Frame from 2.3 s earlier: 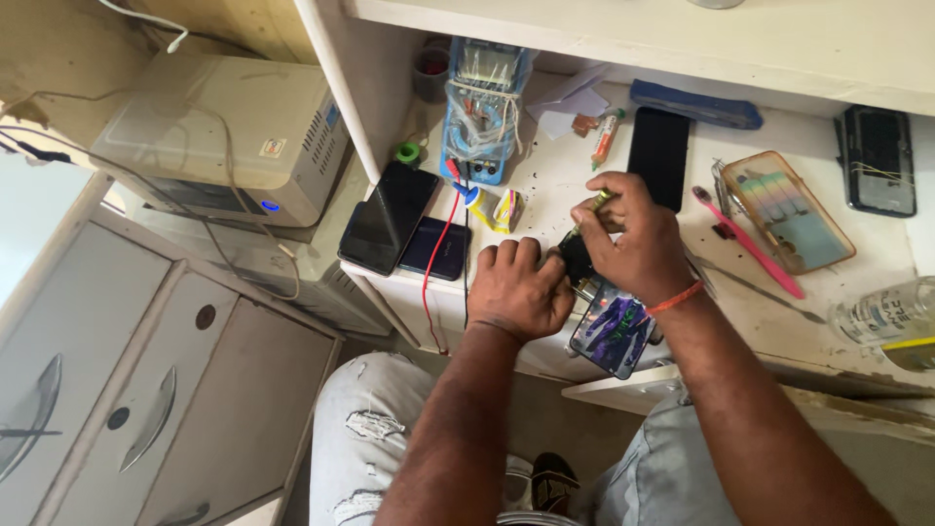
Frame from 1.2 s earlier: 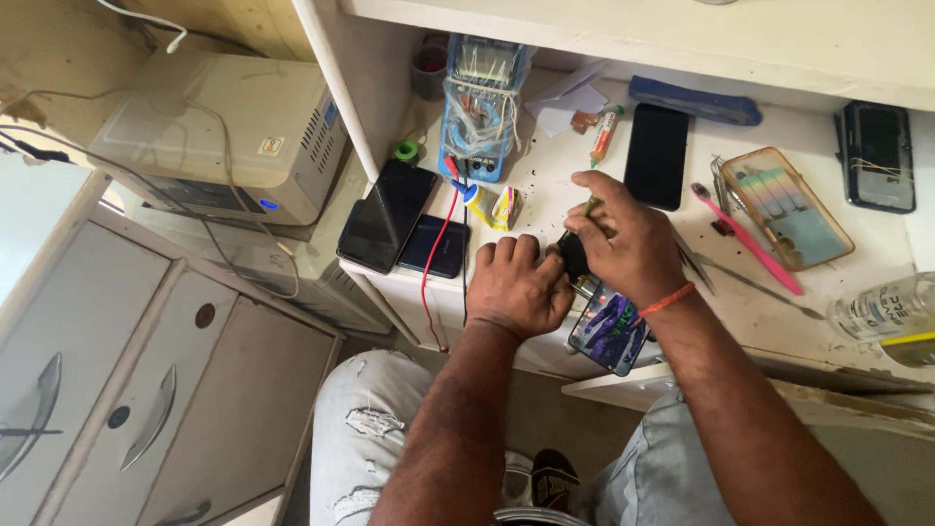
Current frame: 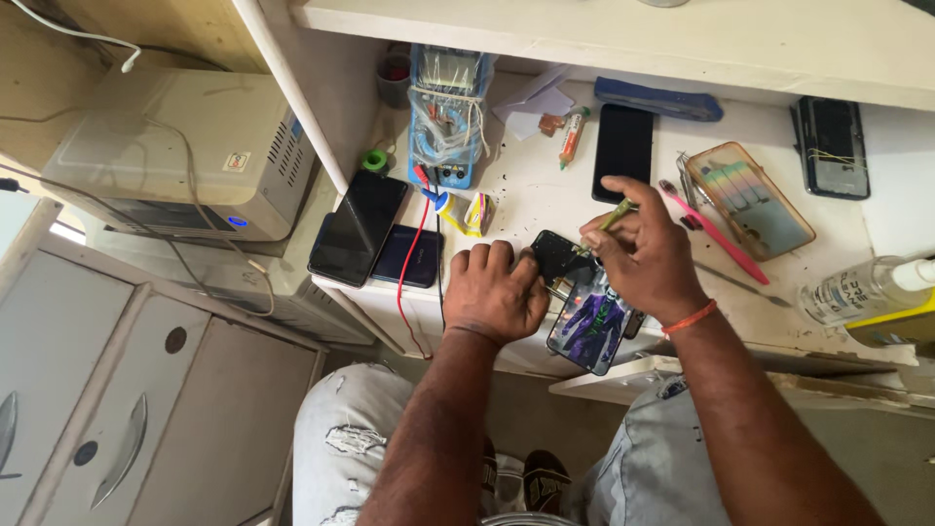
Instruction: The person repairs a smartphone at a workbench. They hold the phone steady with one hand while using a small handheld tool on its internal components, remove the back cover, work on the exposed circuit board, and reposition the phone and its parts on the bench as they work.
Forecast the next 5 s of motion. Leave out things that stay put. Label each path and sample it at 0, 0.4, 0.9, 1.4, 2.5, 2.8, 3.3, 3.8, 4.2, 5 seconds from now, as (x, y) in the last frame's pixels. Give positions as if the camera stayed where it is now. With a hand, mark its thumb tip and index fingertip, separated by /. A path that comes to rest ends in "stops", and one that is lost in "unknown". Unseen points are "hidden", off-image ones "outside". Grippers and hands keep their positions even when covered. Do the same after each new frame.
yellow-green precision screwdriver: (606, 224) (600, 225) (605, 222) (598, 228) (601, 225) (601, 228) (598, 228) (600, 225) (600, 226) (581, 257)
right hand: (593, 235)/(610, 185) (585, 237)/(600, 186) (588, 233)/(607, 183) (581, 237)/(597, 188) (585, 235)/(605, 187) (584, 235)/(604, 187) (582, 238)/(599, 191) (582, 237)/(599, 190) (584, 236)/(603, 190) (568, 264)/(572, 261)

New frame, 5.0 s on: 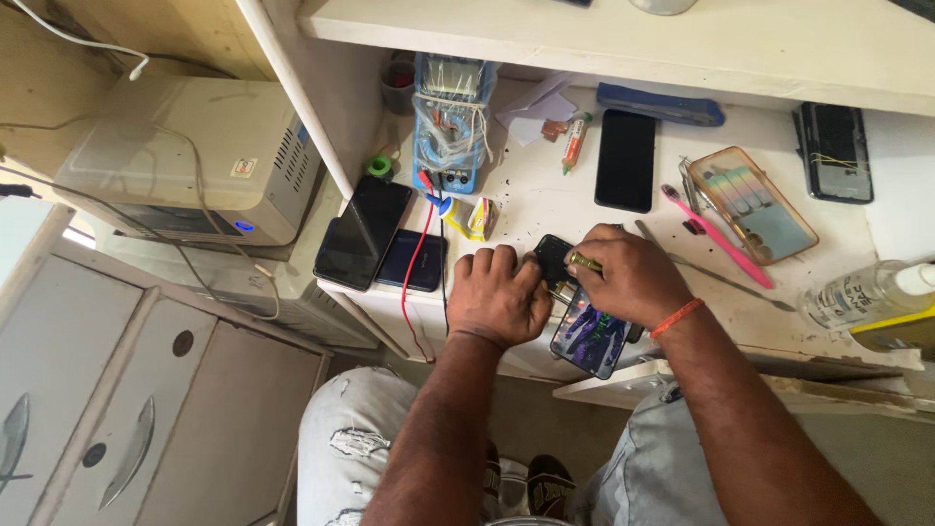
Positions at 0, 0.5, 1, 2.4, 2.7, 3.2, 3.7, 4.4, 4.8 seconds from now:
yellow-green precision screwdriver: (584, 262) (568, 265) (576, 255) (584, 259) (576, 259) (554, 267) (576, 252) (577, 259) (583, 253)
Joker-print phone back cover: (593, 329) (593, 329) (593, 329) (593, 329) (593, 329) (591, 335) (595, 332) (612, 326) (614, 317)

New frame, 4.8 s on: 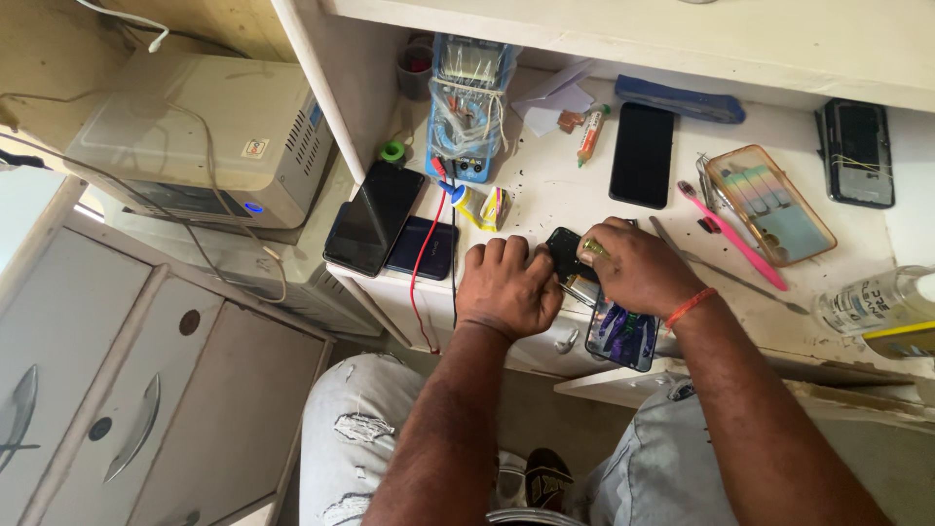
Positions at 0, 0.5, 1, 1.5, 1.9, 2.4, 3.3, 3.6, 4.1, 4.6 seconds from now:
yellow-green precision screwdriver: (593, 248) (596, 245) (593, 247) (624, 216) (652, 237) (631, 237) stops
right hand: (584, 253)/(589, 247) (575, 256)/(588, 247) (577, 256)/(588, 247) (611, 219)/(622, 234) (653, 222)/(671, 202) (627, 232)/(646, 215) (623, 232)/(642, 218) stops

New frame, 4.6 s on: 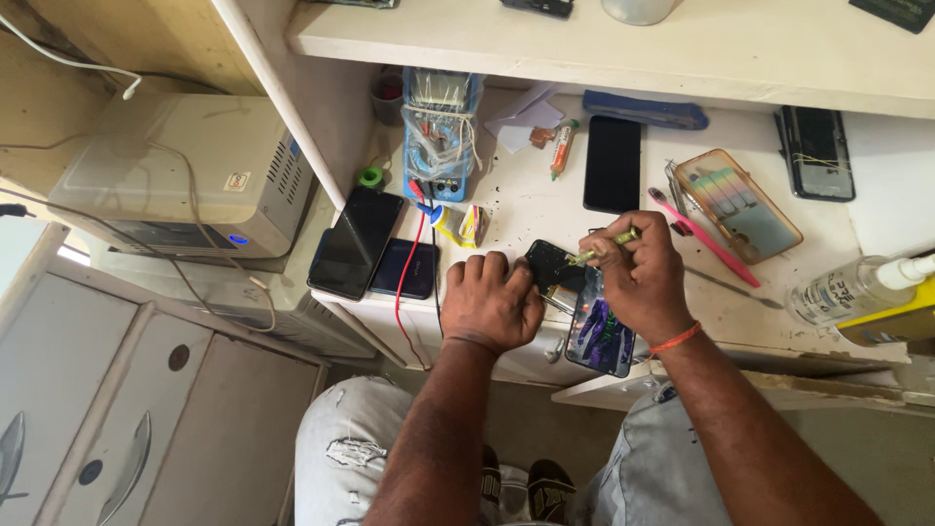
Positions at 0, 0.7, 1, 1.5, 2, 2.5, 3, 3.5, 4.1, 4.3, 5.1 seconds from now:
yellow-green precision screwdriver: (605, 245) (604, 246) (601, 245) (599, 245) (595, 240) stops
right hand: (598, 241)/(615, 227) (595, 242)/(613, 226) (590, 243)/(609, 229) (584, 242)/(602, 223) (580, 238)/(597, 202) (576, 235)/(594, 197) (567, 246)/(581, 189) (558, 248)/(578, 197) (565, 245)/(591, 193) stops

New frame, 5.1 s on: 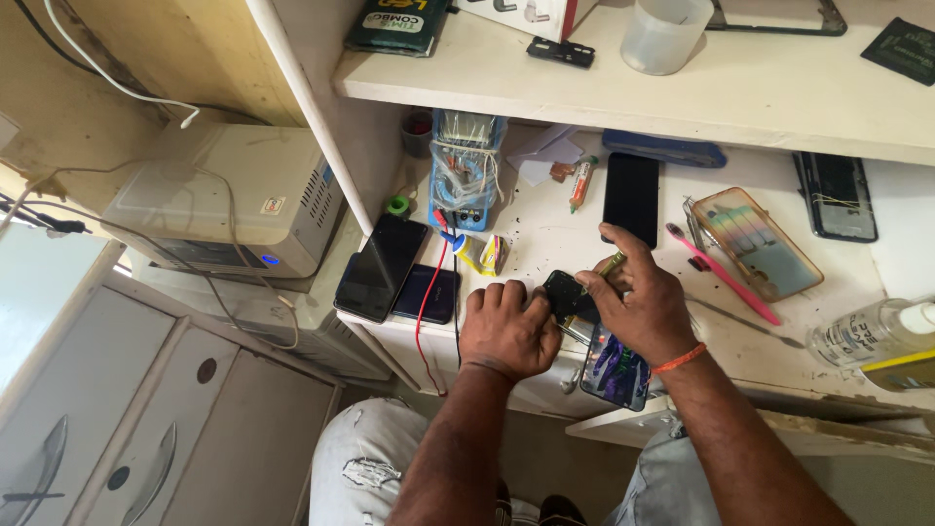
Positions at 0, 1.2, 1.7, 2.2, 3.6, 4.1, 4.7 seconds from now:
right hand: (581, 278)/(609, 227) (587, 280)/(605, 244) (585, 277)/(613, 253) (591, 280)/(611, 254) (581, 275)/(605, 250) (579, 280)/(585, 250) (576, 280)/(600, 248)

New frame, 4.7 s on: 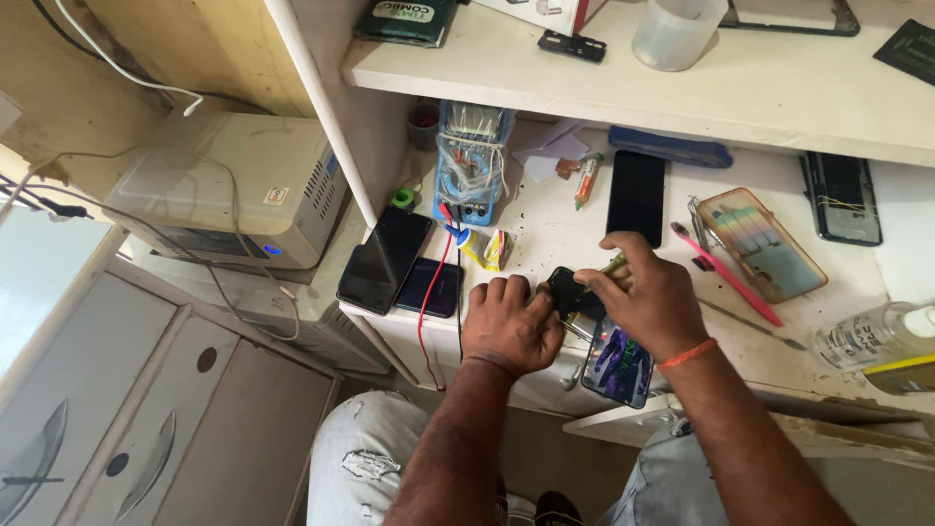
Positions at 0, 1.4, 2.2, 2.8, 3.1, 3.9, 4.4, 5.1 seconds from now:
yellow-green precision screwdriver: (609, 269) (577, 246) (589, 246) (585, 255) (584, 256) (601, 238) (576, 259) (563, 255)
right hand: (579, 277)/(604, 246) (562, 256)/(559, 247) (575, 253)/(575, 251) (574, 262)/(572, 259) (574, 262)/(571, 260) (581, 245)/(576, 238) (561, 265)/(563, 259) (572, 264)/(565, 258)

